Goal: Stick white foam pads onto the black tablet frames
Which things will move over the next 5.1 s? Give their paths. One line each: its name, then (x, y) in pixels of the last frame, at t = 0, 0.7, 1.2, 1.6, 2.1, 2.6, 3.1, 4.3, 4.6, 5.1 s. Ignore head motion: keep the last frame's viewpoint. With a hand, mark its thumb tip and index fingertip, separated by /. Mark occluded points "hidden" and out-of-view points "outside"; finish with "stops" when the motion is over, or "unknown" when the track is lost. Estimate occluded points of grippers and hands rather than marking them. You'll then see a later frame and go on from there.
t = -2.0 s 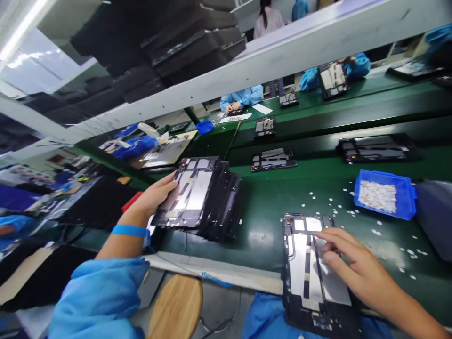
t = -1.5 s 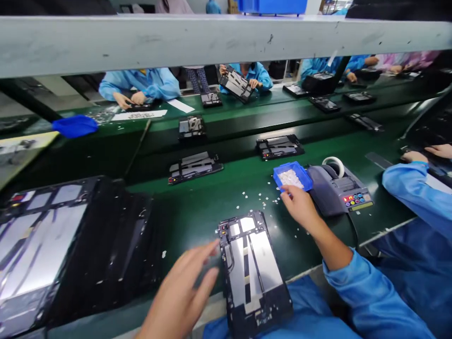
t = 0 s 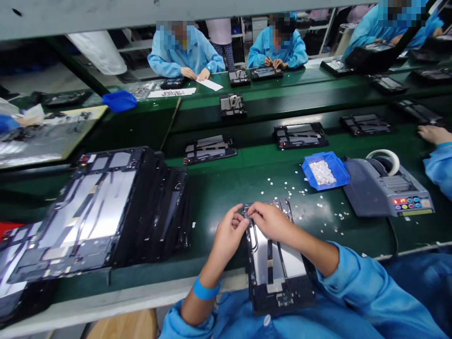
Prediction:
left hand: (247, 219)/(243, 208) (249, 218)/(254, 217) (249, 225)/(245, 214) (249, 220)/(245, 216) (246, 222)/(243, 213) (248, 222)/(246, 212) (249, 217)/(242, 207) (250, 217)/(242, 206) (235, 220)/(234, 212) (239, 222)/(247, 215)
right hand: (256, 212)/(249, 213) (255, 213)/(246, 213) (251, 221)/(250, 223) (252, 220)/(247, 218) (251, 218)/(248, 217) (252, 216)/(256, 222) (324, 178)/(324, 181) (309, 187)/(305, 186) (251, 207)/(255, 214) (254, 207)/(257, 213)

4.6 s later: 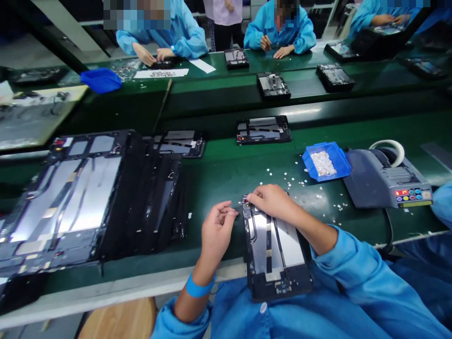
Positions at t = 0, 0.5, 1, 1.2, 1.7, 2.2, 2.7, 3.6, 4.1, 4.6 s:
black tablet frame with silver panel: (275, 247) (275, 247) (276, 246) (275, 246) (276, 245) (271, 235) (279, 248) stops
left hand: (233, 211)/(231, 203) (237, 213)/(245, 206) (239, 213)/(246, 204) (239, 211)/(247, 205) (247, 198)/(246, 196) (254, 195)/(245, 196) (259, 205)/(257, 200) (246, 206)/(247, 210) (246, 204)/(247, 208) (248, 198)/(249, 203)
right hand: (249, 198)/(253, 205) (252, 198)/(255, 204) (252, 198)/(256, 201) (256, 205)/(252, 204) (269, 207)/(258, 204) (413, 208)/(399, 211) (322, 211)/(321, 215) (261, 201)/(254, 198) stops

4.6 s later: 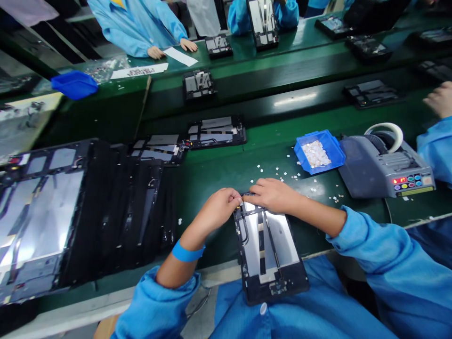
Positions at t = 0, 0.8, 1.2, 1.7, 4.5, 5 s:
black tablet frame with silver panel: (269, 248) (271, 247) (270, 248) (270, 247) outside outside
black tablet frame with silver panel: (158, 149) (158, 149) (158, 149) (158, 149) (226, 101) (231, 120)
black tablet frame with silver panel: (215, 132) (215, 132) (215, 132) (215, 132) (215, 132) (223, 125)
left hand: (238, 199)/(239, 204) (238, 198)/(240, 203) (238, 203)/(234, 196) (238, 203)/(233, 193) (199, 197)/(196, 187) (207, 126)/(202, 125)
right hand: (255, 200)/(246, 199) (255, 200)/(246, 199) (254, 200)/(245, 197) (257, 198)/(245, 194) (235, 88)/(237, 94) (253, 112)/(257, 114)

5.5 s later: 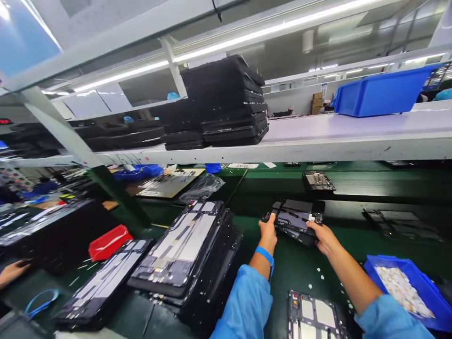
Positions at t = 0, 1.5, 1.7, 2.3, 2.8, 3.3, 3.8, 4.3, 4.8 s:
black tablet frame with silver panel: (295, 217) outside outside outside outside outside outside outside outside
left hand: (275, 212)/(271, 214) outside/(287, 316) (291, 312)/(295, 308) (296, 315)/(302, 318) (299, 327)/(304, 314) (299, 322)/(303, 325) (301, 317)/(297, 319) (300, 321)/(298, 323) (298, 321)/(295, 323)
right hand: (303, 223)/(306, 223) outside outside (305, 319)/(301, 323) (310, 317)/(306, 317) (309, 320)/(307, 326) (414, 293)/(416, 299) (308, 322)/(307, 328) (397, 293)/(394, 297)

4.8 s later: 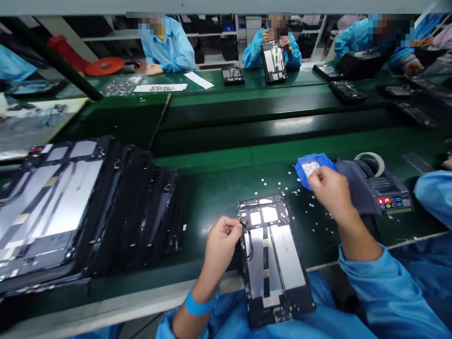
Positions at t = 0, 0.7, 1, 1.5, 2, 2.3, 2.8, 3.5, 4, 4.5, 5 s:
left hand: (241, 225)/(238, 227) (226, 229)/(231, 226) (232, 227)/(240, 218) (234, 225)/(243, 217) (235, 225)/(242, 218) (237, 213)/(241, 209) (249, 208)/(242, 207) (242, 210)/(241, 213) (247, 209)/(240, 212) (255, 212)/(249, 208) (257, 223)/(255, 225)
right hand: (309, 181)/(307, 184) (252, 211)/(252, 220) (253, 212)/(253, 220) (251, 213)/(254, 220) (254, 222)/(247, 222) (257, 220)/(247, 221) (369, 218)/(368, 222) (390, 218)/(383, 218) (384, 205)/(386, 218) (350, 220)/(347, 225) (267, 225)/(266, 229)

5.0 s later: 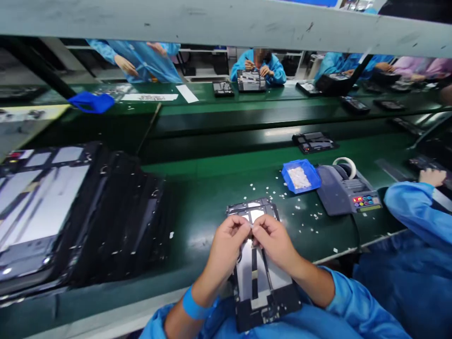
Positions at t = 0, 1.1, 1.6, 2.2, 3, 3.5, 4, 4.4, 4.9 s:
black tablet frame with silver panel: (261, 266) (262, 262) (264, 264) (264, 265) (264, 266) (262, 263) (45, 227) (16, 212) (16, 212)
black tablet frame with silver panel: hidden hidden hidden hidden hidden hidden (255, 270) (255, 270) (259, 254)
left hand: (246, 225)/(244, 227) (231, 225)/(232, 229) (235, 216)/(236, 221) (235, 215)/(235, 220) (235, 220)/(232, 214) (238, 264)/(232, 237) unknown
right hand: (255, 225)/(255, 230) (250, 218)/(241, 215) (249, 218)/(240, 215) (250, 218)/(241, 215) (247, 218)/(237, 215) (282, 243)/(278, 230) (112, 188)/(116, 187) (150, 172)/(157, 170) (264, 215)/(259, 212)

